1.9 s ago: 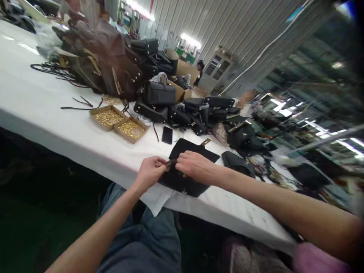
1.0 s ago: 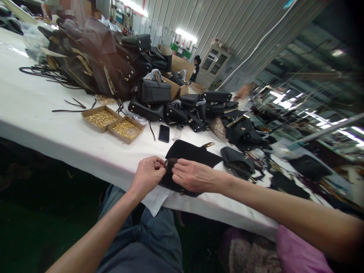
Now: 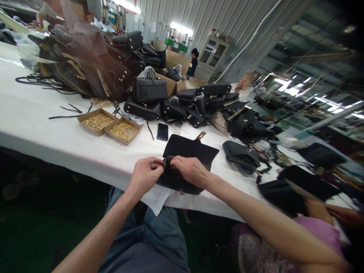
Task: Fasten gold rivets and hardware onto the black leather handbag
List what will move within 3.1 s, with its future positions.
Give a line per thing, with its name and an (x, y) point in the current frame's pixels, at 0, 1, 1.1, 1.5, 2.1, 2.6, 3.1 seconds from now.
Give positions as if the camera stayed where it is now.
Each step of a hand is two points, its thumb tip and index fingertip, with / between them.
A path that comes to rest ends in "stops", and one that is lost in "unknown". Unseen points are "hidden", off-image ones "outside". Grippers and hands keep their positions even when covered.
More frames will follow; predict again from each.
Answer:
black leather handbag with gold clasp: (187, 166) (190, 167) (189, 169) (188, 171) (188, 172) stops
left hand: (162, 168)/(165, 166) (174, 169)/(177, 171) (175, 169)/(177, 173) (172, 171)/(176, 170) (171, 172)/(176, 175) (170, 174)/(175, 174) (169, 174)/(174, 176)
right hand: (176, 167)/(173, 167) (182, 176)/(178, 177) (182, 175)/(178, 177) (180, 175)/(178, 176) (178, 176)/(175, 174) (179, 177)/(175, 175) (178, 177)/(176, 171)

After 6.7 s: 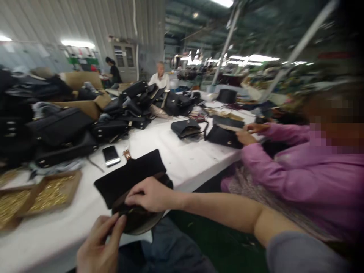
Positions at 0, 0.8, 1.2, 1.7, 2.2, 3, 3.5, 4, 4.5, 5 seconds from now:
black leather handbag with gold clasp: (135, 194) (137, 203) (136, 203) (136, 204) (137, 207) hidden hidden (142, 204) stops
right hand: (124, 205)/(123, 205) (117, 223)/(120, 219) (117, 226)/(120, 221) (118, 226)/(121, 222) (118, 232)/(121, 227) unknown

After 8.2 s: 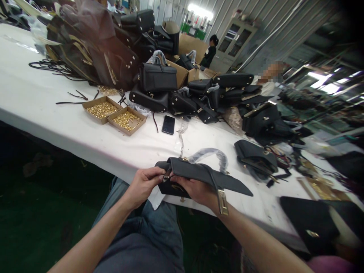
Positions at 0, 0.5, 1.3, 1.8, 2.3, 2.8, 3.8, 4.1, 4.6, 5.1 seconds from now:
black leather handbag with gold clasp: (192, 180) (190, 180) (187, 177) (183, 177) (182, 175) (181, 175) (179, 179) stops
left hand: (167, 178)/(168, 179) (165, 179)/(167, 177) (161, 178)/(169, 175) (159, 180)/(170, 175) (160, 177)/(169, 174) (161, 178)/(166, 181) (159, 183)/(163, 184) stops
right hand: (172, 177)/(169, 177) (171, 177)/(167, 176) (167, 174)/(168, 173) (165, 174)/(165, 171) (165, 172)/(168, 171) (171, 178)/(163, 171) (167, 178)/(165, 171) (169, 183)/(163, 172) (167, 182)/(166, 172) (165, 181)/(165, 182)

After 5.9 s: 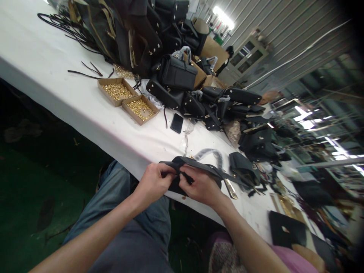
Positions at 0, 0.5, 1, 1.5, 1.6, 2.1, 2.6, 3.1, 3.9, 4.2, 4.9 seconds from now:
black leather handbag with gold clasp: (192, 177) (192, 178) (192, 177) (199, 175) (200, 172) (204, 167) (205, 165) (202, 164) (204, 176) (202, 173) (199, 172)
left hand: (174, 175)/(182, 174) (179, 183)/(175, 175) (176, 177)/(176, 182) (182, 172)/(181, 171) (186, 176)/(181, 163) (193, 172)/(184, 168) (199, 178)/(182, 159) (189, 176)/(183, 166) (171, 162)/(173, 164) (172, 158)/(171, 163) (179, 156)/(181, 160)
right hand: (182, 176)/(178, 173) (183, 174)/(178, 170) (184, 175)/(180, 170) (183, 171)/(180, 165) (185, 168)/(181, 162) (188, 161)/(183, 159) (188, 161)/(183, 158) (187, 163)/(181, 161) (179, 162)/(175, 164) (179, 160)/(174, 159) (185, 158)/(180, 156)

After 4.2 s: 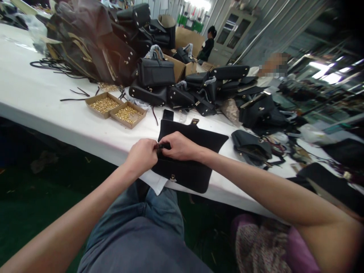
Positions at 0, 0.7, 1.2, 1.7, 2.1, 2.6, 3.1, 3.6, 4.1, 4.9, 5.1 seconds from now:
black leather handbag with gold clasp: (187, 157) (184, 157) (185, 159) (185, 159) (185, 159) (185, 158) (185, 160) (185, 160) (184, 159) (181, 161) (181, 162)
left hand: (156, 150)/(157, 155) (163, 147)/(167, 151) (166, 148)/(168, 150) (167, 147)/(166, 150) (166, 145)/(165, 147) (165, 145)/(166, 147) (167, 144)/(168, 145) (169, 141)/(169, 144) (167, 146)/(163, 151) (162, 144)/(159, 149) (163, 145)/(158, 150)
right hand: (164, 151)/(159, 151) (170, 148)/(165, 147) (172, 148)/(174, 140) (174, 147)/(172, 140) (172, 147)/(170, 141) (172, 147)/(168, 141) (174, 146)/(171, 140) (173, 144)/(171, 139) (171, 145)/(166, 141) (168, 145)/(160, 139) (166, 144)/(161, 139)

